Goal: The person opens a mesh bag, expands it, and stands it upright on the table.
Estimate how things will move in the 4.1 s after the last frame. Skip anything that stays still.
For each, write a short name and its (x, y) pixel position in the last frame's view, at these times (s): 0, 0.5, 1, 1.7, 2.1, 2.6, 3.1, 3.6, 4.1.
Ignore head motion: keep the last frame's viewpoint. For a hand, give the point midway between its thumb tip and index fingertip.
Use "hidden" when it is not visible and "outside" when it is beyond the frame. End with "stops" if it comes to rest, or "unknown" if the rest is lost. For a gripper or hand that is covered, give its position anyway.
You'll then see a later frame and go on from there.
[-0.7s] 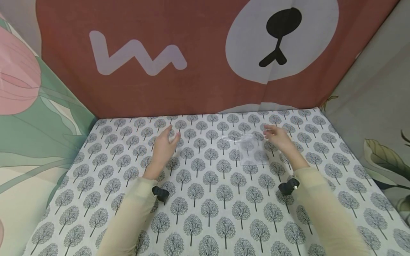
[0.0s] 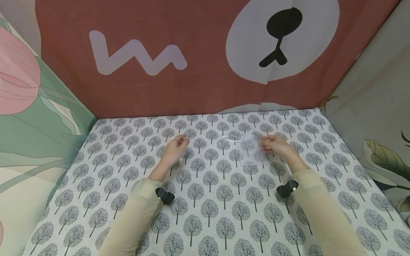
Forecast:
sheer white mesh drawstring bag: (251, 149) (252, 149) (247, 148) (234, 149) (227, 152) (225, 153) (222, 152) (220, 152) (218, 151)
left hand: (189, 136) (193, 137) (201, 136) (217, 142) (217, 142) (219, 144) (218, 142) (217, 142) (213, 139)
right hand: (263, 141) (258, 141) (253, 138) (241, 139) (234, 142) (230, 140) (227, 142) (226, 142) (227, 138)

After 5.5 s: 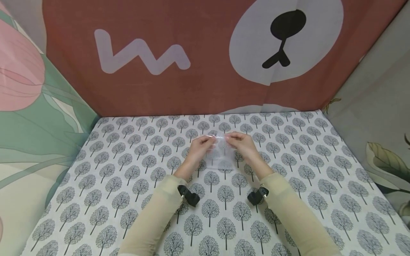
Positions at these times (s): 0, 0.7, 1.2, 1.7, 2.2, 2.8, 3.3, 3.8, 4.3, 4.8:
sheer white mesh drawstring bag: (220, 151) (219, 150) (219, 149) (217, 147) (219, 146) (217, 148) (218, 147) (222, 147) (219, 141) (217, 139)
left hand: (217, 139) (217, 138) (215, 138) (207, 135) (206, 134) (209, 135) (210, 133) (216, 142) (213, 143) (209, 138)
right hand: (228, 137) (229, 138) (229, 138) (233, 135) (235, 135) (230, 134) (231, 132) (234, 131) (230, 133) (227, 142)

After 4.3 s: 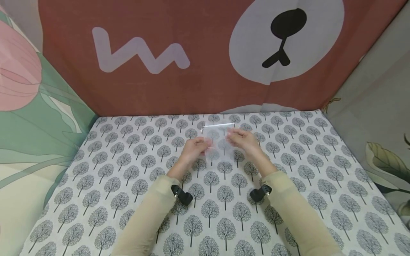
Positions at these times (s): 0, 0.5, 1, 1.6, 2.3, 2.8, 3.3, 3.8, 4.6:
sheer white mesh drawstring bag: (219, 141) (216, 139) (218, 134) stops
right hand: (230, 133) (227, 142) (230, 136) (229, 137) (229, 137) (229, 137) (228, 137) (226, 133) (227, 133)

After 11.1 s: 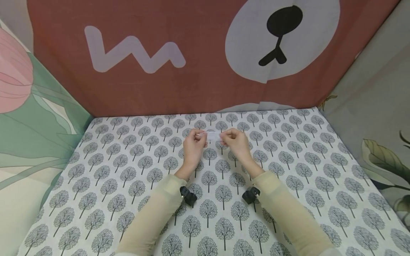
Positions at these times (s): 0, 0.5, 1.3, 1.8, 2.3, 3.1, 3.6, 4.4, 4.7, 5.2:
sheer white mesh drawstring bag: (213, 137) (214, 137) (215, 138) (214, 135) (214, 135) (215, 134) (213, 125) (214, 128) (213, 126) (212, 125)
right hand: (223, 135) (223, 131) (226, 133) (224, 133) (225, 133) (227, 134) (225, 131) (227, 127) (227, 128) (225, 125)

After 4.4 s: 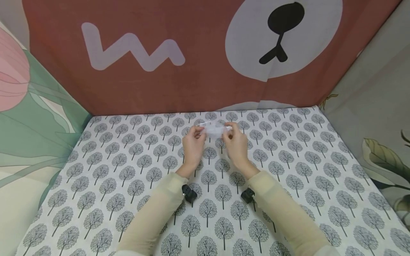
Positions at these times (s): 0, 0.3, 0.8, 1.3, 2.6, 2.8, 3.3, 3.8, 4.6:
sheer white mesh drawstring bag: (214, 127) (212, 125) (212, 124) (212, 124) (213, 120) stops
left hand: (207, 131) (203, 130) (205, 127) (205, 129) (205, 124) stops

